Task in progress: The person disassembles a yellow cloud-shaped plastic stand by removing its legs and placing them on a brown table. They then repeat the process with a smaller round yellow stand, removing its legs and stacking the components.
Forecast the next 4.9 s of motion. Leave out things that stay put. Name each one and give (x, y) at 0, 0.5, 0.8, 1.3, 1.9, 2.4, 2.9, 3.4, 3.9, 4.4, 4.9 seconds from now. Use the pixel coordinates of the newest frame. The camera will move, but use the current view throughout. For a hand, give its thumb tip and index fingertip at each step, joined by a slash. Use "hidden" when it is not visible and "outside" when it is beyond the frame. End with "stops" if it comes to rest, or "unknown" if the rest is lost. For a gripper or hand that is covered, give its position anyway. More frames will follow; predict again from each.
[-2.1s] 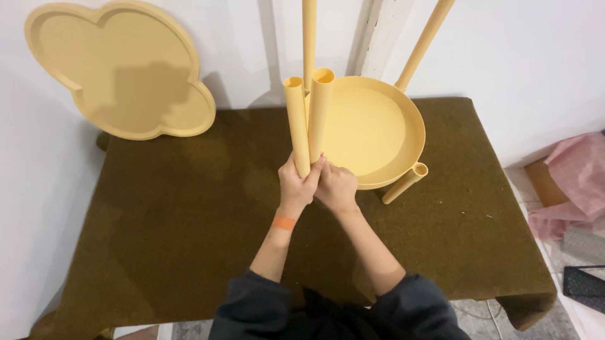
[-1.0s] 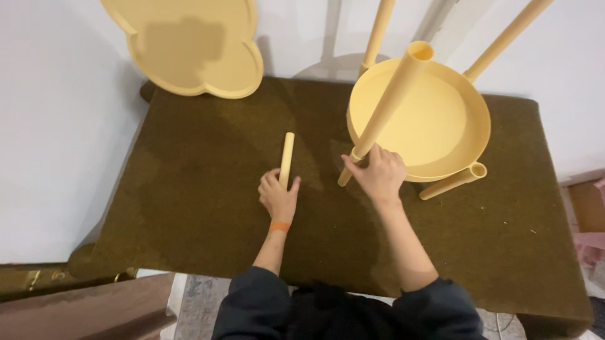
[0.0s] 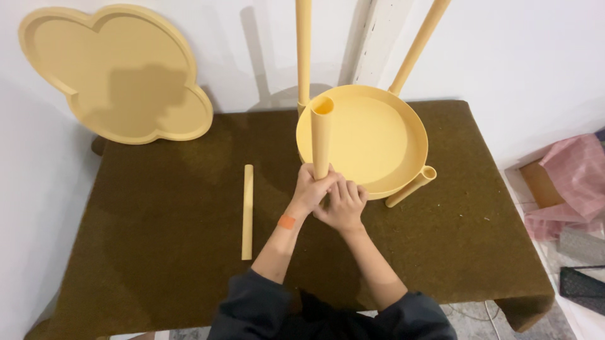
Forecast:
long yellow tube: (248, 212) (248, 212) (248, 212) (248, 212) (232, 206) (235, 207) (240, 206) stops
long yellow tube: (321, 144) (331, 136) (248, 79) (217, 168) (226, 206) (226, 204) (231, 207) stops
long yellow tube: (303, 45) (303, 45) (303, 45) (303, 45) (303, 45) (303, 45) (296, 69) (315, 126) (325, 147) (324, 153) (323, 154)
long yellow tube: (420, 42) (420, 42) (420, 42) (420, 42) (420, 42) (420, 42) (360, 61) (328, 57) (317, 59) (282, 61) (282, 61)
black-capped yellow leg: hidden hidden hidden (289, 132) (289, 132) (289, 132) (293, 137) (307, 195) hidden hidden hidden
left hand: (337, 173)/(329, 184) (344, 173)/(336, 184) (286, 106)/(283, 121) (215, 201)/(219, 195) (219, 227)/(212, 224) (220, 224)/(209, 222) (252, 205)/(247, 197) (297, 198)/(290, 188) (325, 187)/(316, 167) (331, 176)/(324, 189) (334, 178)/(327, 188)
right hand: (313, 193)/(331, 175) (316, 199)/(337, 180) (324, 194)/(340, 182) (271, 214)/(277, 201) (229, 248)/(231, 228) (230, 246)/(229, 228) (290, 187)/(296, 159) (366, 191)/(370, 197) (314, 201)/(322, 187) (317, 197)/(322, 197) (314, 201)/(323, 199)

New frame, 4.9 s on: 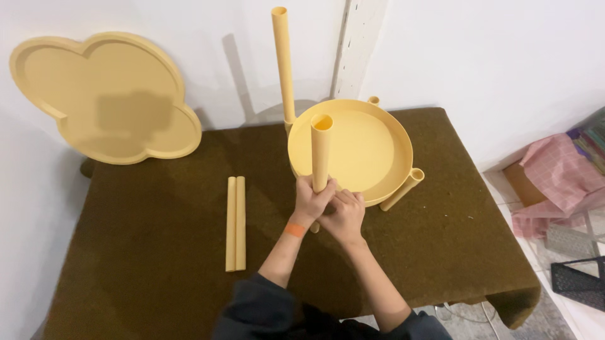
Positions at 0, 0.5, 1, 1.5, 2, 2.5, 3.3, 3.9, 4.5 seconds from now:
round yellow tray: (351, 152) (345, 149) (352, 149) (351, 149) (343, 144) (343, 144) (343, 144) (346, 148) (378, 160)
long yellow tube: (320, 159) (322, 159) (281, 106) (239, 194) (212, 225) (201, 215) (219, 217) (230, 222) (230, 222)
long yellow tube: (284, 66) (284, 66) (284, 66) (284, 66) (284, 66) (284, 66) (284, 66) (238, 83) (309, 128)
black-capped yellow leg: hidden hidden hidden hidden (281, 144) (281, 144) (281, 144) (285, 150) (312, 194)
left hand: (334, 180)/(328, 191) (330, 176)/(328, 180) (307, 144)/(306, 159) (253, 215)/(258, 213) (207, 253)/(206, 246) (188, 237)/(190, 230) (211, 238)/(206, 234) (223, 229)/(224, 223) (283, 231)/(285, 226)
right hand: (316, 205)/(324, 202) (324, 203)/(330, 207) (314, 206)/(326, 197) (303, 218)/(315, 200) (228, 284)/(220, 261) (187, 266)/(185, 247) (215, 253)/(221, 230) (274, 203)/(293, 174) (352, 220)/(370, 208)

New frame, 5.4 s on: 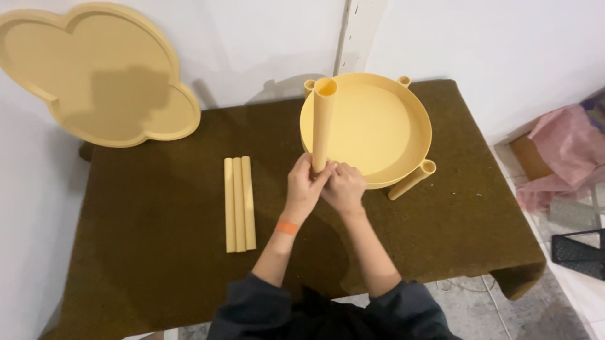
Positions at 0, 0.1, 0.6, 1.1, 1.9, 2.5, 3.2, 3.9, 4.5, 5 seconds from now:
round yellow tray: (366, 130) (363, 127) (353, 126) (352, 128) (357, 130) stops
long yellow tube: (249, 202) (249, 202) (249, 202) (249, 202) (249, 202) (249, 202) (222, 201) (155, 191) (101, 137) (98, 122)
long yellow tube: (239, 204) (239, 204) (239, 204) (239, 204) (239, 204) (239, 204) (203, 204) (140, 198) (92, 144) (97, 127)
long yellow tube: (230, 205) (230, 205) (230, 205) (230, 205) (230, 205) (230, 205) (202, 205) (139, 204) (98, 153) (98, 138)
long yellow tube: (321, 127) (325, 130) (323, 127) (311, 134) (210, 174) (184, 215) (175, 207) (115, 210) (84, 160) (89, 144)
left hand: (334, 164)/(326, 160) (334, 162)/(328, 160) (334, 165)/(330, 168) (333, 154)/(328, 170) (224, 203)/(227, 192) (190, 238)/(192, 234) (184, 221)/(173, 206) (158, 214)/(136, 212) (123, 157)/(100, 156) (114, 146)/(86, 145)
right hand: (318, 165)/(327, 171) (322, 167)/(327, 167) (318, 177)/(325, 166) (323, 175)/(323, 166) (279, 210)/(287, 191) (194, 270)/(192, 249) (200, 224)/(218, 205) (155, 215)/(149, 197) (117, 153)/(99, 135) (136, 128)/(153, 117)

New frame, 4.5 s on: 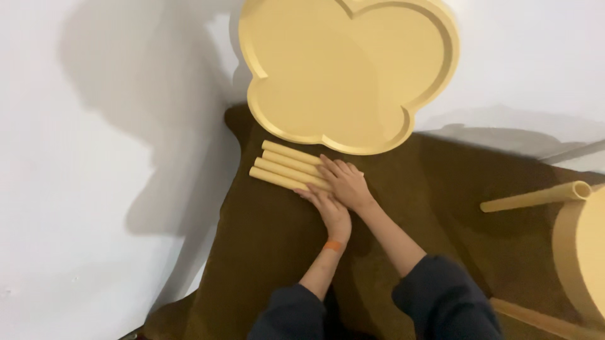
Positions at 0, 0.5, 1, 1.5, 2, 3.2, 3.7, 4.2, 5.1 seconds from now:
round yellow tray: (588, 255) (588, 255) (588, 255) (588, 255) (588, 255) (588, 255) (588, 255) (588, 255) (590, 205)
long yellow tube: (308, 159) (313, 141) (318, 143) (313, 137) (317, 131) (313, 141) stops
long yellow tube: (304, 167) (314, 150) (314, 151) (309, 146) (316, 141) (311, 150) stops
long yellow tube: (301, 175) (308, 154) (312, 157) (306, 155) (315, 150) (310, 158) stops
long yellow tube: (295, 184) (304, 168) (306, 169) (306, 164) (313, 160) (309, 167) stops
black-capped yellow leg: (539, 320) (539, 320) (539, 320) (539, 320) (539, 320) (539, 320) (539, 320) (539, 320) outside
left hand: (331, 193)/(307, 183) (325, 178)/(299, 167) (320, 182)/(295, 170) (264, 147)/(256, 134) (262, 119)/(268, 115) (252, 130)/(245, 122) (367, 226)/(366, 210) outside/(551, 305) outside
right hand: (328, 188)/(320, 165) (360, 170)/(373, 159) (355, 172)/(369, 160) (366, 171)/(371, 162) (369, 148)/(368, 139) (384, 160)/(383, 147) (435, 286)/(419, 273) outside outside

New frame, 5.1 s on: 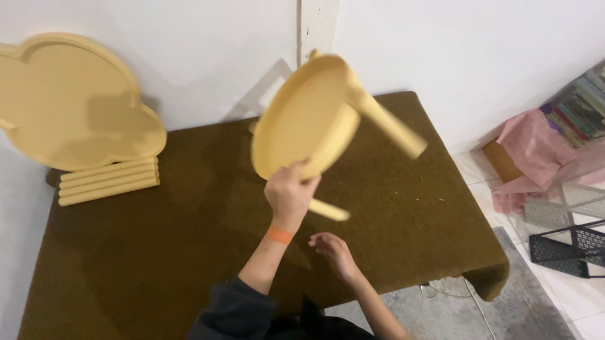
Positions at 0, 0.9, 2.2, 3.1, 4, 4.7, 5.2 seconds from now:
round yellow tray: (305, 121) (278, 195) (270, 183) (269, 184) (266, 189) (266, 189) (277, 194)
black-capped yellow leg: (392, 127) (219, 213) (238, 222) (212, 207) (197, 232) (206, 244) (206, 244)
black-capped yellow leg: (323, 209) (318, 218) (321, 195) (321, 195) (321, 195) (321, 195) (333, 202)
left hand: (313, 171)/(303, 167) (287, 237)/(293, 240) (238, 216)/(237, 221) (217, 204)/(216, 213) (200, 242)/(187, 238) (300, 223)/(294, 201) (338, 210)/(333, 199)
right hand: (325, 237)/(313, 236) (326, 213)/(319, 215) (243, 230)/(242, 219) (243, 231)/(235, 216) (204, 282)/(193, 254) (321, 233)/(326, 225) (330, 221)/(333, 213)

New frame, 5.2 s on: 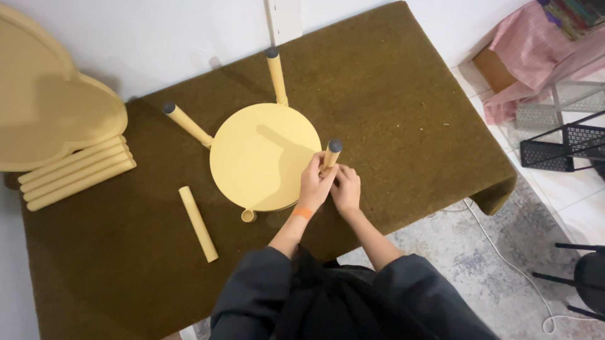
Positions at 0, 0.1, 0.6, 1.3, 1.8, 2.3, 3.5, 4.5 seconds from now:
round yellow tray: (266, 157) (266, 156) (266, 148) (264, 144) (263, 143) (264, 147) (258, 146) (258, 146)
black-capped yellow leg: (330, 159) (331, 158) (330, 154) (327, 153) (326, 152) (325, 157) (169, 241) (162, 233)
left hand: (337, 167)/(330, 156) (336, 163)/(334, 154) (339, 155)/(337, 158) (338, 151)/(335, 158) (335, 145)/(333, 149) (337, 148)/(334, 157) (172, 242)/(165, 239) (158, 230)/(151, 234)
right hand: (329, 178)/(330, 169) (332, 176)/(332, 168) (330, 174)/(333, 165) (329, 176)/(329, 165) (330, 174)/(329, 164) (326, 174)/(325, 165) (218, 241)/(204, 220) (183, 247)/(180, 233)

